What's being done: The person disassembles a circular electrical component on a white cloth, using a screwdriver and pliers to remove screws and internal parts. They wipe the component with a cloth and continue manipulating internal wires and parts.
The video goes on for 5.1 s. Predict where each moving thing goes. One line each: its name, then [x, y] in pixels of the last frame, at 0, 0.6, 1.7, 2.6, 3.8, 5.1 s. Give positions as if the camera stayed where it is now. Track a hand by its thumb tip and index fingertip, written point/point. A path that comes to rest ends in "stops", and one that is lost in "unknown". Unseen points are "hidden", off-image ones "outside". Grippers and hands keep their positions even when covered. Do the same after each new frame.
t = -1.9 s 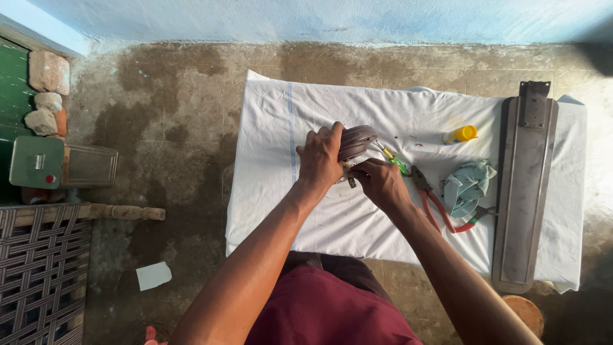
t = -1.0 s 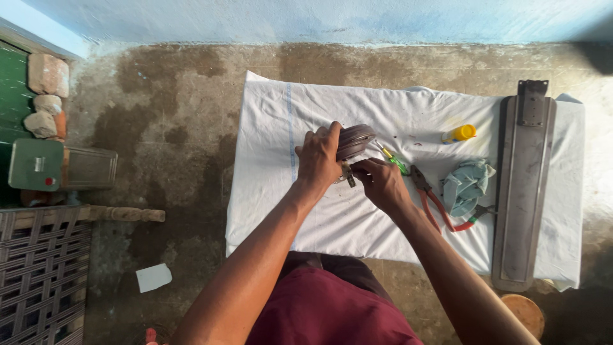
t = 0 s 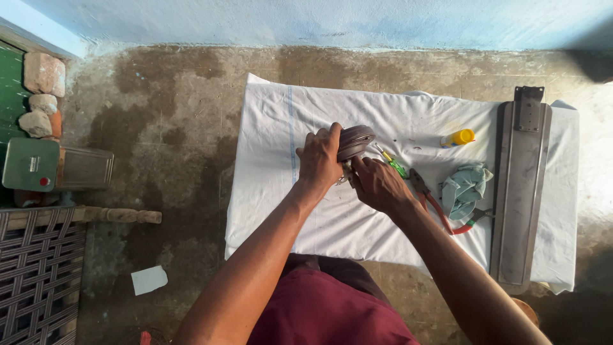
round brown fan motor: [351, 145] [352, 144] [350, 142] [348, 141] [348, 139] [337, 147]
red-handled combination pliers: [427, 197] [427, 197] [427, 197] [427, 197] [422, 187] [383, 139]
left hand: [344, 160]/[338, 135] [342, 160]/[339, 134] [343, 159]/[336, 133] [342, 159]/[335, 130] [342, 159]/[333, 130] [335, 169]/[341, 175]
right hand: [352, 174]/[357, 167] [352, 173]/[349, 168] [347, 182]/[354, 166] [351, 168]/[352, 163] [411, 205]/[427, 189] [367, 148]/[380, 138]

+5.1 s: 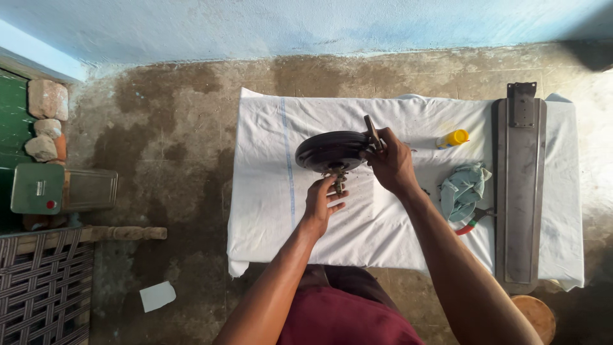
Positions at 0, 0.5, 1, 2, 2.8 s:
red-handled combination pliers: [376, 143] [377, 146] [371, 147] [357, 194] [354, 191]
left hand: [332, 175]/[340, 181] [316, 168]/[341, 175] stops
right hand: [363, 152]/[374, 141] [365, 153]/[375, 144] [362, 155]/[370, 143] [352, 202]/[348, 183] [357, 202]/[352, 181]

